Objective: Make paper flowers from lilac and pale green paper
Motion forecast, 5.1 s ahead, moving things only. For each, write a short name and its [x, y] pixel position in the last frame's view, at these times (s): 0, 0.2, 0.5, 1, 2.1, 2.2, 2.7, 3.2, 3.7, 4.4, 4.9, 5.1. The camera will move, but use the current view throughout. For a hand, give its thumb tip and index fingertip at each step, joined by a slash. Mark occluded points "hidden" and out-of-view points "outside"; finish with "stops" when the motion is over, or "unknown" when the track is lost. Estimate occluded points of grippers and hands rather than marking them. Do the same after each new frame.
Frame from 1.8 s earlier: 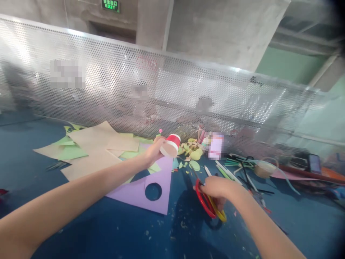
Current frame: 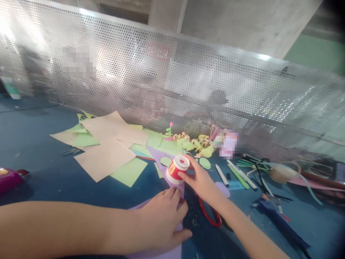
lilac paper sheet with round holes: [168, 198] [169, 198] [168, 204] [165, 205] stops
white marker pen: [222, 175] [222, 175] [222, 175] [222, 175] [222, 158] [222, 158] [215, 175] [189, 186] [181, 192] [185, 193] [194, 181] [197, 179]
left hand: [191, 235]/[186, 205] [190, 233]/[186, 204] [193, 220]/[184, 206] [187, 172]/[189, 155] [187, 171]/[189, 159] [188, 172]/[189, 159] [185, 172]/[188, 159] stops
right hand: [181, 173]/[183, 156] [182, 174]/[183, 157] [182, 174]/[183, 157] [183, 174]/[184, 158] [224, 160]/[217, 156] [217, 160]/[216, 156] [213, 174]/[216, 178] [184, 181]/[192, 190] [176, 188]/[178, 194] [179, 189]/[182, 197] [191, 174]/[197, 185] [194, 171]/[198, 180]

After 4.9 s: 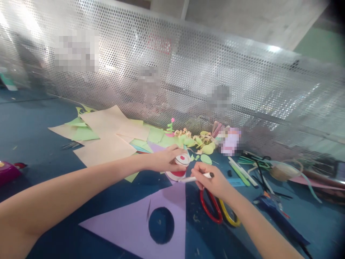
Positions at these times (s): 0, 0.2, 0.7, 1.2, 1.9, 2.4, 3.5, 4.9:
white marker pen: [196, 178] [200, 176] [203, 172] [206, 169] [203, 169] [207, 165] hidden [199, 157]
right hand: [193, 171]/[200, 181] [196, 168]/[200, 177] [201, 164]/[204, 173] [205, 160]/[206, 169] [201, 161]/[204, 170] [206, 158]/[207, 167] [167, 141]/[167, 146] [194, 149]/[197, 155]

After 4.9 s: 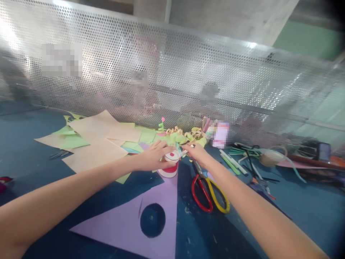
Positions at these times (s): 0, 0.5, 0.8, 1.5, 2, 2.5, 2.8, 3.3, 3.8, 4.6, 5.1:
red and white paper cup: [170, 163] [171, 163] [169, 164] [167, 160] [166, 159] [164, 161] [163, 164] [163, 166] [166, 159] [162, 162] [162, 166]
white marker pen: [185, 152] [190, 158] [194, 156] [160, 177] [156, 173] [152, 170] [154, 177] [166, 189] [158, 175] [149, 173] [162, 192]
left hand: [174, 165]/[177, 151] [175, 165]/[178, 151] [175, 165]/[180, 152] [168, 152]/[178, 154] [165, 151]/[177, 154] [165, 149]/[177, 153] [166, 150]/[177, 154] [166, 155]/[176, 155] stops
right hand: [181, 146]/[185, 151] [190, 151]/[193, 159] [194, 146]/[196, 155] [161, 177]/[161, 180] [157, 171]/[156, 173] [155, 173]/[154, 176] [156, 179]/[156, 185] [164, 185]/[162, 189] [157, 172]/[154, 175] [152, 177]/[152, 182] [162, 190]/[162, 195]

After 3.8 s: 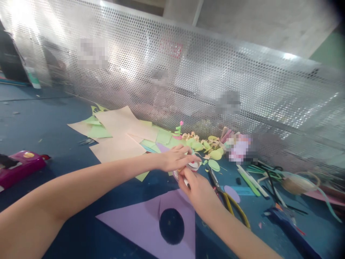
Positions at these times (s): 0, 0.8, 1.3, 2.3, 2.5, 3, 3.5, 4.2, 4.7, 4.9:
red and white paper cup: [192, 165] [189, 168] [187, 171] [191, 165] [191, 164] [192, 164] [186, 170] [190, 150] [179, 145] [176, 146]
white marker pen: [184, 181] [175, 177] [190, 199] [187, 179] [179, 177] [178, 177] [181, 192] [248, 157] [238, 173] [237, 173]
left hand: [193, 161]/[202, 163] [193, 160]/[201, 162] [194, 159]/[201, 163] [196, 154]/[203, 163] [195, 154]/[202, 162] [195, 153]/[203, 162] [195, 154]/[202, 162] [194, 145]/[195, 138] [174, 143]/[174, 143] [167, 151]/[178, 142]
right hand: [184, 176]/[180, 179] [178, 181]/[177, 186] [191, 197]/[188, 202] [185, 175]/[183, 181] [178, 172]/[177, 177] [176, 172]/[176, 177] [180, 186]/[178, 191] [255, 154]/[248, 158] [245, 178]/[242, 176] [244, 178]/[241, 175]

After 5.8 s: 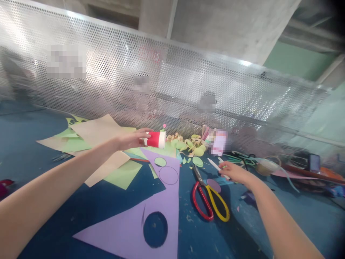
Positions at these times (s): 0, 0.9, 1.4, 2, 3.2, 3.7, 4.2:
red and yellow scissors: [208, 196] [208, 196] [208, 196] [208, 196] [208, 196] [208, 196] [221, 173]
red and white paper cup: [155, 139] [151, 144] [166, 146] [179, 164] [148, 141] [162, 140] [165, 137]
left hand: [151, 136]/[155, 133] [151, 139]/[154, 132] [161, 140]/[167, 136] [177, 172]/[183, 164] [152, 148]/[146, 137] [163, 142]/[159, 138] [167, 170]/[165, 157]
right hand: [220, 171]/[218, 169] [217, 171]/[214, 170] [218, 165]/[213, 165] [205, 156]/[200, 150] [214, 177]/[212, 175] [209, 213]/[221, 208] [224, 182]/[224, 182]

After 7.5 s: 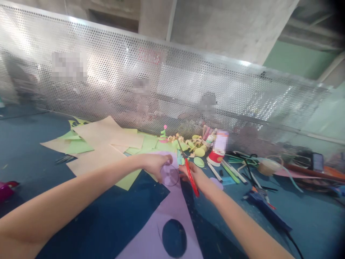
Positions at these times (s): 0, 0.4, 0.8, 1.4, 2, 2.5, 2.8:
red and yellow scissors: [189, 171] [196, 168] [191, 173] [190, 172] [190, 169] [197, 164] [197, 163]
lilac paper sheet with round holes: [172, 204] [170, 181] [164, 177] [169, 178] [165, 171] [173, 166] [169, 164]
left hand: [162, 183]/[171, 164] [160, 152]/[168, 134] [157, 144]/[166, 130] [158, 145]/[167, 130] [162, 138]/[167, 127] [172, 135]/[175, 147] [173, 136]/[172, 137]
right hand: [179, 168]/[182, 167] [190, 158]/[186, 167] [183, 160]/[182, 176] [184, 157]/[185, 181] [186, 157]/[187, 179] [191, 152]/[192, 171] [192, 151]/[195, 172]

